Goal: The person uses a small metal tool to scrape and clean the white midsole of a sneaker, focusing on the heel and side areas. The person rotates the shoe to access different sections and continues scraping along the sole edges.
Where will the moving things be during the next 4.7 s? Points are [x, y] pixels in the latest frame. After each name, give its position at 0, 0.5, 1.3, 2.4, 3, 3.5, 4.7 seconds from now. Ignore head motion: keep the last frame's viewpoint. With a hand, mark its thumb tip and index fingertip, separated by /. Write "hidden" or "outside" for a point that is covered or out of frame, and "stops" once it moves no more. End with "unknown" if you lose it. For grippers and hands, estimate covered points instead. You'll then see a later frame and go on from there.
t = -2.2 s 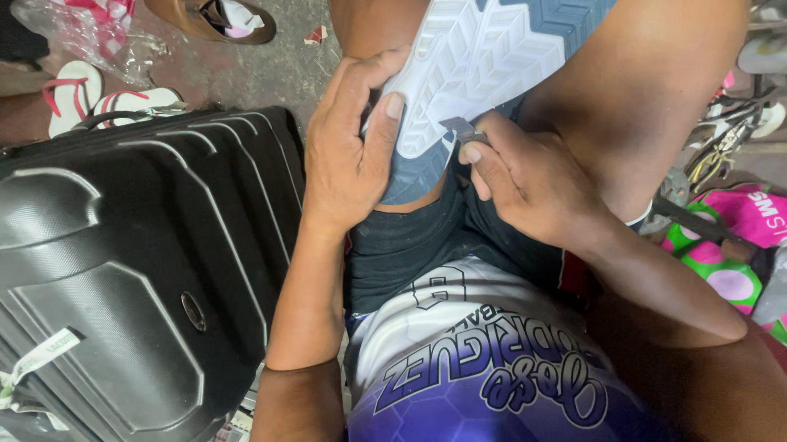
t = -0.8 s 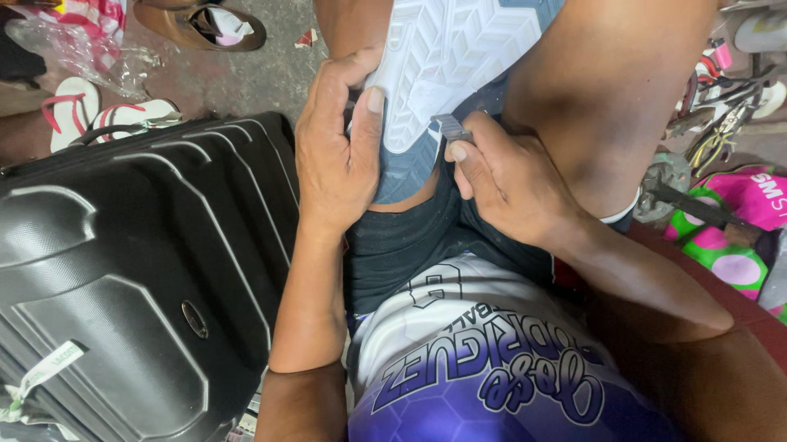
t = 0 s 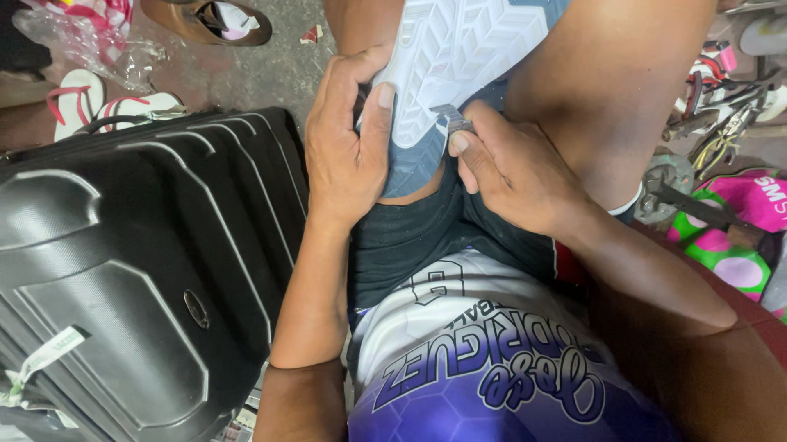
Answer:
white and navy sneaker sole: [467, 44] [454, 38] [386, 37] [367, 27] outside [372, 1] [488, 70]
small metal utility knife: [457, 125] [469, 126] [567, 92] [535, 79] [525, 66] [516, 77] outside
left hand: [384, 90]/[383, 59] [375, 85]/[378, 58] [329, 80]/[380, 48] [426, 131]/[421, 123] [353, 113]/[344, 34] [395, 94]/[364, 12] [412, 138]/[372, 118]
right hand: [456, 138]/[467, 146] [466, 138]/[471, 148] [526, 120]/[547, 96] [453, 161]/[494, 80] [468, 130]/[495, 37] [456, 139]/[477, 53] [607, 79]/outside

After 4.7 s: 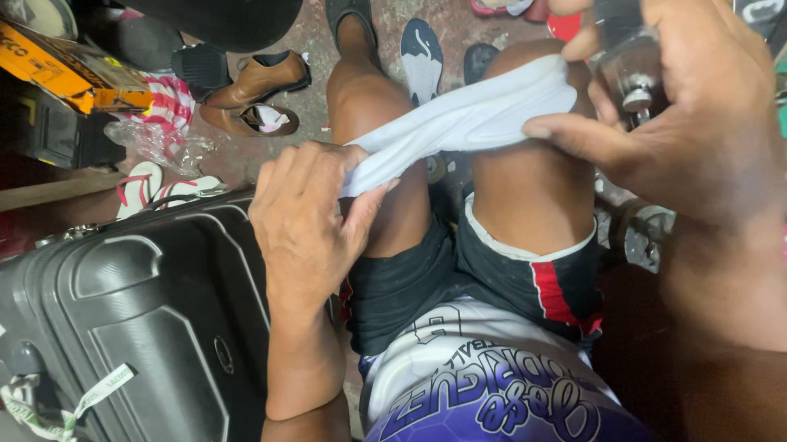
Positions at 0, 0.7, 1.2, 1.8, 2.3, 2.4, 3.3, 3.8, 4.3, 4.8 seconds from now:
white and navy sneaker sole: [437, 126] [437, 119] [456, 123] [430, 115] [432, 126] [433, 125] [438, 119] [432, 114] [438, 119] [444, 118]
small metal utility knife: [631, 68] [592, 64] [604, 45] [551, 29] [493, 128] [498, 125] [491, 123] stops
left hand: [392, 179]/[359, 166] [424, 173]/[397, 114] [428, 172]/[412, 145] [411, 100]/[410, 113] [412, 98]/[419, 116] [411, 92]/[419, 112] [409, 93]/[420, 108] [405, 94]/[414, 107] [410, 97]/[423, 111] [415, 92]/[432, 110]
right hand: [525, 125]/[574, 32] [504, 126]/[543, 51] [506, 116]/[544, 32] [493, 57]/[516, 25] [482, 127]/[498, 136] [482, 126]/[498, 132] [469, 120]/[478, 121] [465, 119]/[471, 112] stops

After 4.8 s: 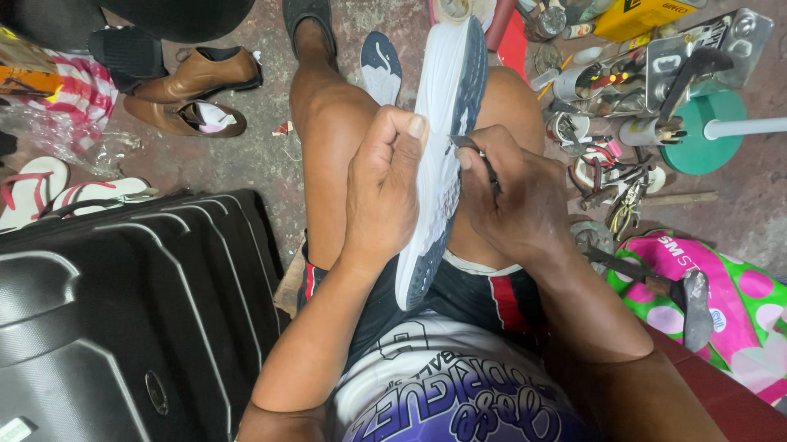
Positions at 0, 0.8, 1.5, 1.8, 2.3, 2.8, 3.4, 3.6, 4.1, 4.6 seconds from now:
white and navy sneaker sole: [443, 152] [445, 149] [448, 146] [449, 148] [449, 147] [449, 147] [452, 143] stops
small metal utility knife: [483, 160] [481, 152] [482, 157] [488, 156] [493, 149] [489, 146] [486, 145] [484, 142] [496, 149] [498, 150]
left hand: [417, 124]/[429, 142] [423, 121]/[435, 139] [427, 119]/[434, 136] [425, 116]/[435, 134] [432, 111]/[439, 127] [435, 107]/[440, 126] [435, 107]/[438, 125] [437, 103]/[439, 123] [437, 104]/[442, 126] [436, 111]/[442, 132]
right hand: [463, 154]/[470, 148] [467, 152]/[477, 155] [465, 157]/[478, 160] [466, 156]/[473, 154] [479, 143]/[485, 139] [477, 141]/[482, 134] [475, 141]/[484, 140] [475, 140]/[485, 137] [478, 145]/[485, 150] [477, 144]/[485, 141]

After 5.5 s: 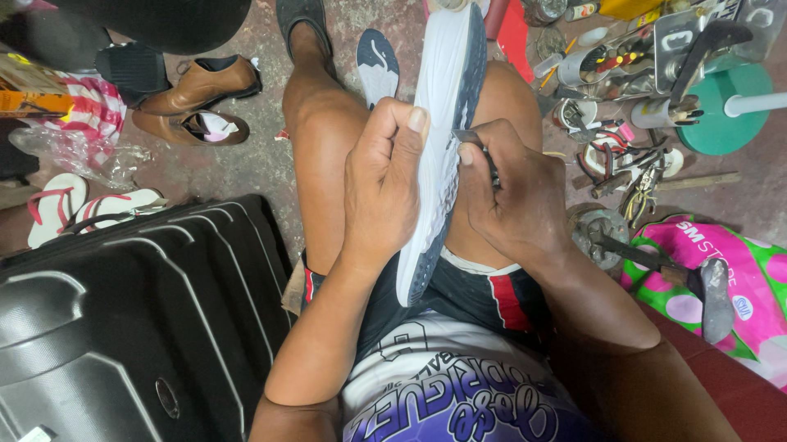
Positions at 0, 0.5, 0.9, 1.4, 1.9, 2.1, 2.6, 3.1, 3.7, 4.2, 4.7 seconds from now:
white and navy sneaker sole: [441, 145] [444, 145] [445, 142] [445, 141] [445, 142] [445, 144] [444, 144] [444, 149] [442, 128] [438, 133] [433, 151]
small metal utility knife: [484, 151] [484, 153] [481, 155] [479, 158] [475, 159] [474, 161] [473, 162] [500, 162] [497, 162] [488, 173] [489, 168]
left hand: [417, 117]/[426, 135] [422, 119]/[429, 136] [424, 118]/[428, 132] [423, 117]/[429, 134] [420, 118]/[426, 135] [422, 119]/[428, 133] [421, 118]/[426, 135] [422, 109]/[431, 136] [429, 122]/[425, 137] [431, 144]/[422, 145] [418, 147]/[417, 152]
right hand: [465, 149]/[471, 143] [463, 150]/[472, 147] [461, 155]/[470, 157] [459, 159]/[467, 161] [458, 164]/[470, 164] [455, 164]/[468, 162] [453, 168]/[466, 163] [468, 166]/[484, 161] [454, 150]/[464, 151] [455, 160]/[463, 166] [448, 168]/[460, 171]

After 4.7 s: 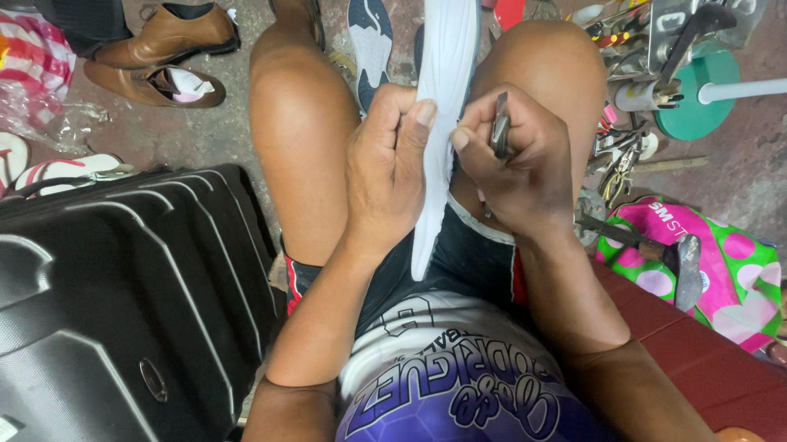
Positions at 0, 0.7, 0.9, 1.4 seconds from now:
white and navy sneaker sole: [443, 113] [397, 112] [355, 127] [330, 145]
small metal utility knife: [499, 135] [501, 153] [489, 164] [416, 206]
left hand: [427, 107]/[424, 114] [375, 111]/[384, 114] [326, 129]/[338, 134] [292, 166]/[311, 166]
right hand: [455, 134]/[468, 137] [499, 143]/[486, 137] [480, 172]/[490, 140] [386, 200]/[400, 179]

